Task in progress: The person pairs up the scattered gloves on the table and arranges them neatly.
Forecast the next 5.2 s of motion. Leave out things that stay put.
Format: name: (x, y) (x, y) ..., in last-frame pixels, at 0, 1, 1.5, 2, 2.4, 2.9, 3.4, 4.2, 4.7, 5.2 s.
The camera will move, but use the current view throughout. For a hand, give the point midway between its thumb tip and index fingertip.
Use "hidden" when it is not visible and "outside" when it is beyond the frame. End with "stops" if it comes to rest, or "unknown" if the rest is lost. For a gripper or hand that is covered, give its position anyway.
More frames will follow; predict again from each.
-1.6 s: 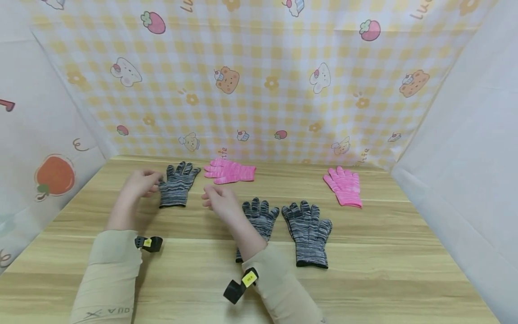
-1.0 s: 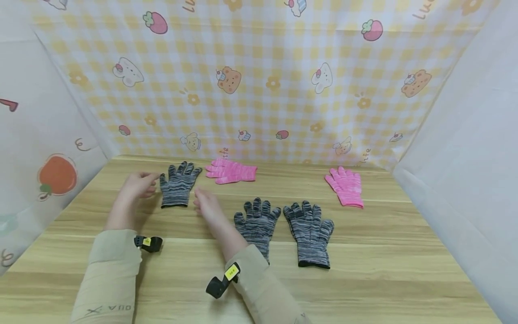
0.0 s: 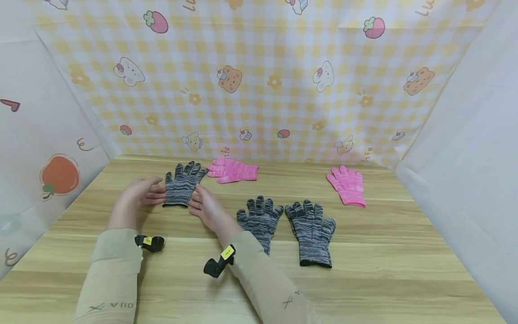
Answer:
gray and black knit glove: (182, 185) (179, 190) (176, 195) (176, 197) (176, 198) (172, 196) (174, 192) (186, 192) (193, 195) (204, 197)
left hand: (154, 180) (160, 187) (164, 188) (165, 188) (165, 192) (158, 189) (157, 181) (178, 179) (186, 179) (197, 182)
right hand: (192, 186) (189, 190) (180, 202) (178, 203) (179, 202) (176, 200) (178, 197) (192, 195) (203, 198) (211, 196)

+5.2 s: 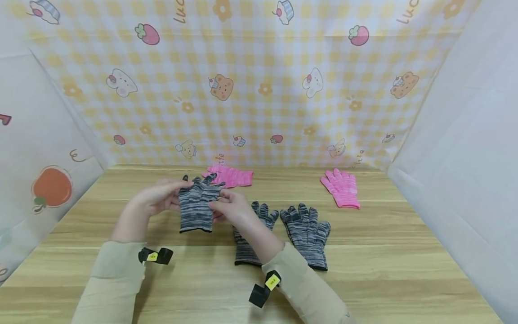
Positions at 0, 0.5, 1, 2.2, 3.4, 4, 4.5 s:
gray and black knit glove: (197, 203) (211, 204) (222, 209) (248, 221) (251, 229) stops
left hand: (191, 189) (200, 194) (210, 195) (229, 205) (235, 214) (232, 216) (233, 218)
right hand: (205, 203) (220, 201) (235, 209) (262, 212) (267, 223) (266, 229) (265, 228)

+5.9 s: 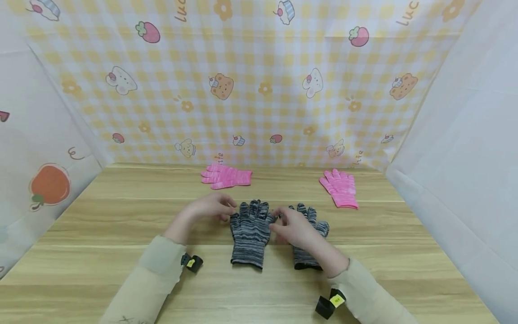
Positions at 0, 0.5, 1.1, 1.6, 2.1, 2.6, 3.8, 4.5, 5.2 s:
left hand: (231, 211) (234, 216) (228, 219) (227, 216) (232, 209) (238, 207) (244, 203) (250, 206) (243, 206)
right hand: (267, 222) (248, 245) (244, 263) stops

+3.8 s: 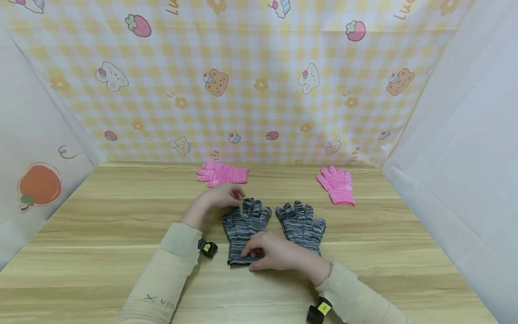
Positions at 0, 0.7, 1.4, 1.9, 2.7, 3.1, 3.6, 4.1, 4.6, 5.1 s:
left hand: (240, 202) (246, 205) (239, 204) (243, 207) (251, 208) (248, 206) (249, 209) (247, 200) (234, 204) (230, 208)
right hand: (242, 265) (242, 265) (241, 266) (241, 267) (241, 266) (241, 267) (241, 267) (244, 252) (257, 225) (257, 223)

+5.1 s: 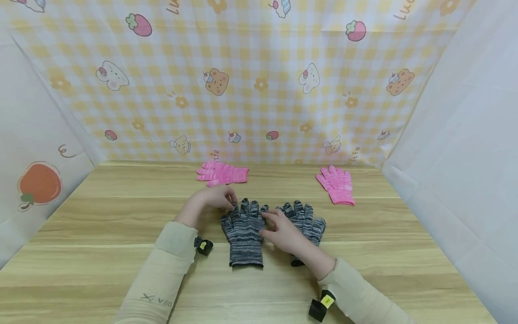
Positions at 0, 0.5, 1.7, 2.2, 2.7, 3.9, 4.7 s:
left hand: (230, 208) (230, 208) (228, 208) (229, 205) (221, 191) (196, 162) (186, 164)
right hand: (257, 223) (257, 228) (249, 245) (249, 243) (254, 213) (256, 168) (255, 168)

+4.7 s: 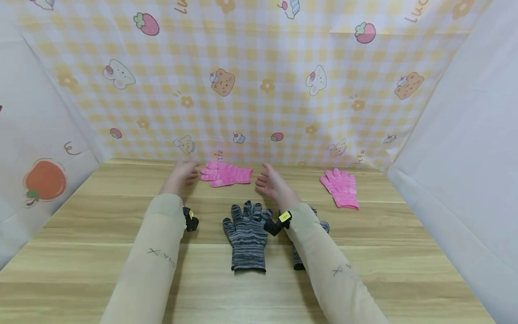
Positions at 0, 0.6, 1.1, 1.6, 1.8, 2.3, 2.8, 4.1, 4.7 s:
pink knit glove: (226, 175) (226, 175) (224, 177) (223, 177) (224, 177) (226, 179) (226, 183) (224, 181) (215, 189)
left hand: (191, 164) (194, 165) (203, 168) (203, 168) (203, 169) (205, 176) (208, 176) (201, 166) (194, 169)
right hand: (259, 169) (259, 170) (256, 173) (254, 172) (254, 174) (251, 177) (242, 183) (235, 189) (224, 198)

